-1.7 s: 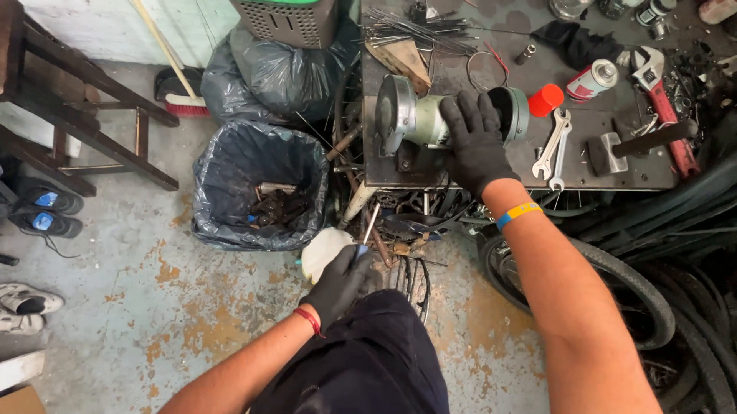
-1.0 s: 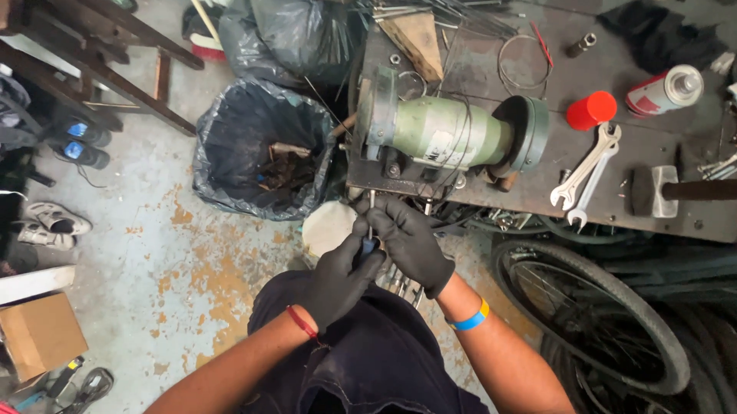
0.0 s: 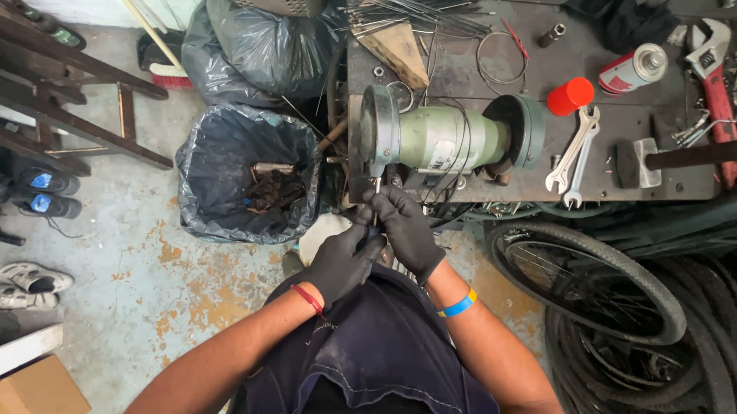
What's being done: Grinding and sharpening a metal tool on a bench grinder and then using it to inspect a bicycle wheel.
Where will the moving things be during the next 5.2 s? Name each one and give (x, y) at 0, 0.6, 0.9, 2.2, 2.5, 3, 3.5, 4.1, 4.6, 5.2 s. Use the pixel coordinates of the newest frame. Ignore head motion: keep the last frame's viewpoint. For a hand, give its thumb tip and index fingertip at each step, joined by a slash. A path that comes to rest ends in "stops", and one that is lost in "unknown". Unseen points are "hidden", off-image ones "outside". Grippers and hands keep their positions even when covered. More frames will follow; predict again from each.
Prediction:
blue-handled screwdriver: (374, 221) (373, 222) (375, 222) (383, 223) (386, 224) stops
left hand: (384, 239)/(377, 247) (385, 241)/(378, 254) (384, 241)/(378, 250) (397, 241)/(387, 248) (401, 240)/(388, 248) (404, 237)/(390, 247) (411, 240)/(396, 250) (411, 240)/(398, 246) (411, 238)/(398, 247) (410, 257)/(394, 252)

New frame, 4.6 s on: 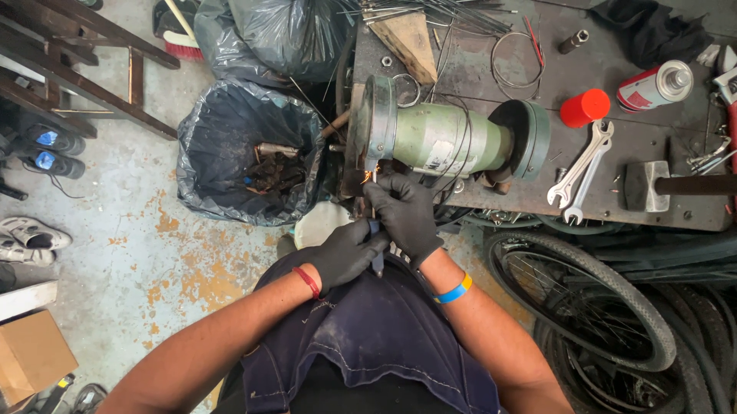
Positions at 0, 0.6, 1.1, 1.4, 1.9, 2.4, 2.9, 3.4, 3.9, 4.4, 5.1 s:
left hand: (398, 237)/(385, 244) (395, 255)/(381, 249) (400, 253)/(387, 250) (407, 256)/(390, 253) (401, 256)/(389, 252) (403, 259)/(389, 255) (406, 259)/(390, 256) (404, 259)/(388, 254) (403, 261)/(388, 255) (396, 261)/(389, 251) (388, 242)/(380, 248)

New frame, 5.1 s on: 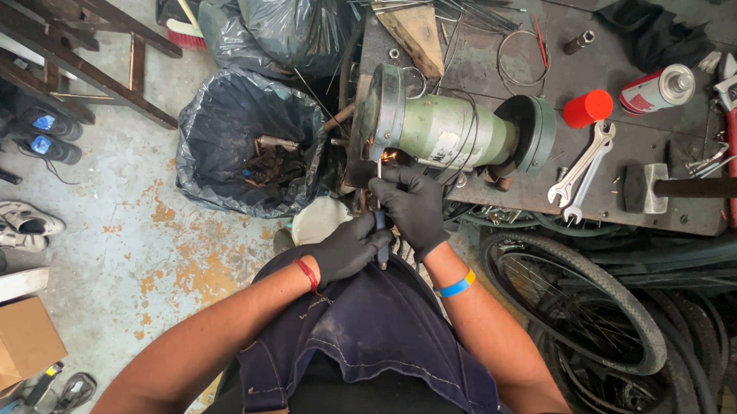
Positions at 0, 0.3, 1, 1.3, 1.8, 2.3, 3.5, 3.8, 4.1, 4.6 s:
left hand: (389, 233)/(381, 239) (394, 234)/(384, 240) (395, 235)/(385, 243) (396, 234)/(384, 242) (397, 235)/(383, 241) (400, 249)/(388, 250) stops
right hand: (375, 177)/(377, 167) (374, 181)/(376, 173) (374, 184)/(376, 176) (372, 183)/(374, 175) (369, 182)/(371, 175) (387, 179)/(384, 177) (372, 177)/(363, 176) stops

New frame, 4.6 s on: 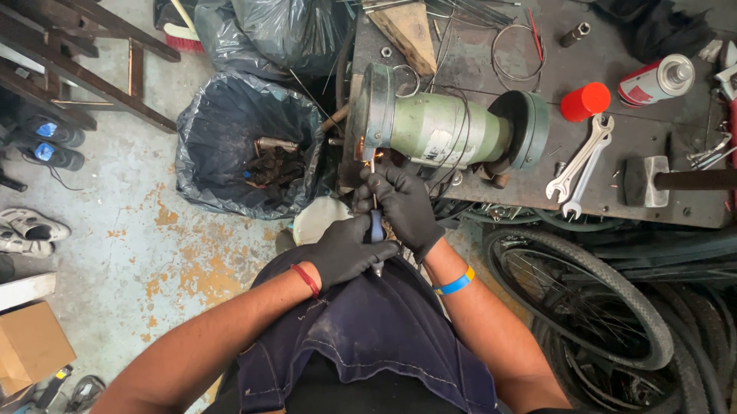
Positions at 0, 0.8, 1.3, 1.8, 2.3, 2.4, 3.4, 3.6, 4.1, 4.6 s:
left hand: (399, 248)/(381, 242) (397, 254)/(381, 245) (394, 248)/(380, 247) (397, 232)/(389, 238) (393, 231)/(386, 235) (396, 232)/(388, 237) (396, 236)/(387, 239) (394, 233)/(387, 243) (400, 233)/(393, 239) (396, 242)/(389, 243)
right hand: (365, 175)/(358, 176) (372, 183)/(364, 182) (372, 195)/(371, 197) (365, 187)/(365, 185) (364, 189)/(364, 185) (365, 187)/(364, 183) (372, 185)/(373, 184) (369, 189)/(368, 187) (368, 186)/(367, 185) (559, 188)/(567, 186)

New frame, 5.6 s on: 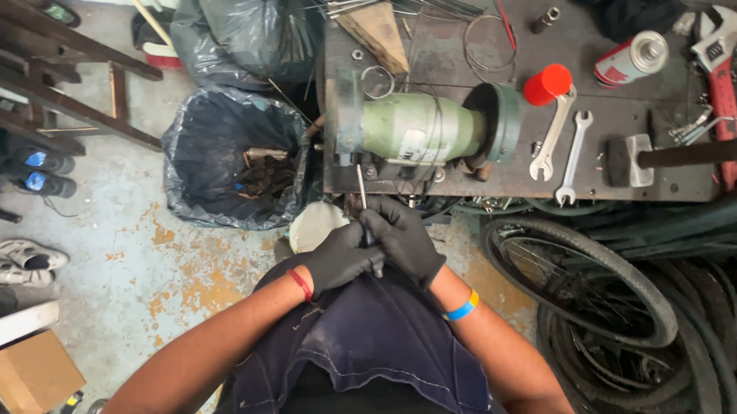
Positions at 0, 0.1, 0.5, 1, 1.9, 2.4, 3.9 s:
right hand: (369, 206)/(362, 206) (363, 203)/(358, 197) (356, 202)/(349, 196) (356, 203)/(350, 201) (369, 200)/(361, 189) (364, 202)/(353, 190) (378, 207)/(370, 193)

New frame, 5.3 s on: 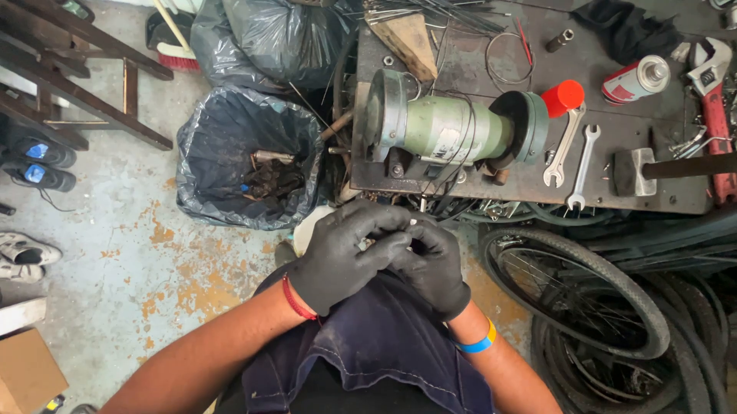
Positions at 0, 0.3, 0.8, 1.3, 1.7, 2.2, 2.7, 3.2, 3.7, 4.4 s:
blue-handled screwdriver: (397, 233) (394, 230) (381, 233) (389, 232) (396, 221) (392, 220) (392, 219) (393, 219) (392, 228) (389, 220)
left hand: (409, 234)/(406, 213) (403, 231)/(399, 213) (379, 219)/(380, 205) (389, 213)/(397, 205) (393, 201)/(395, 193) (383, 195)/(389, 190) (384, 197)/(389, 199) (392, 199)/(396, 197) (384, 203)/(388, 210) (383, 195)/(388, 200)
right hand: (386, 244)/(396, 231) (384, 246)/(390, 233) (357, 241)/(364, 232) (381, 224)/(374, 217) (392, 207)/(381, 208) (393, 203)/(379, 207) (394, 203)/(377, 211) (394, 203)/(377, 207) (392, 212)/(377, 220) (391, 204)/(375, 209)

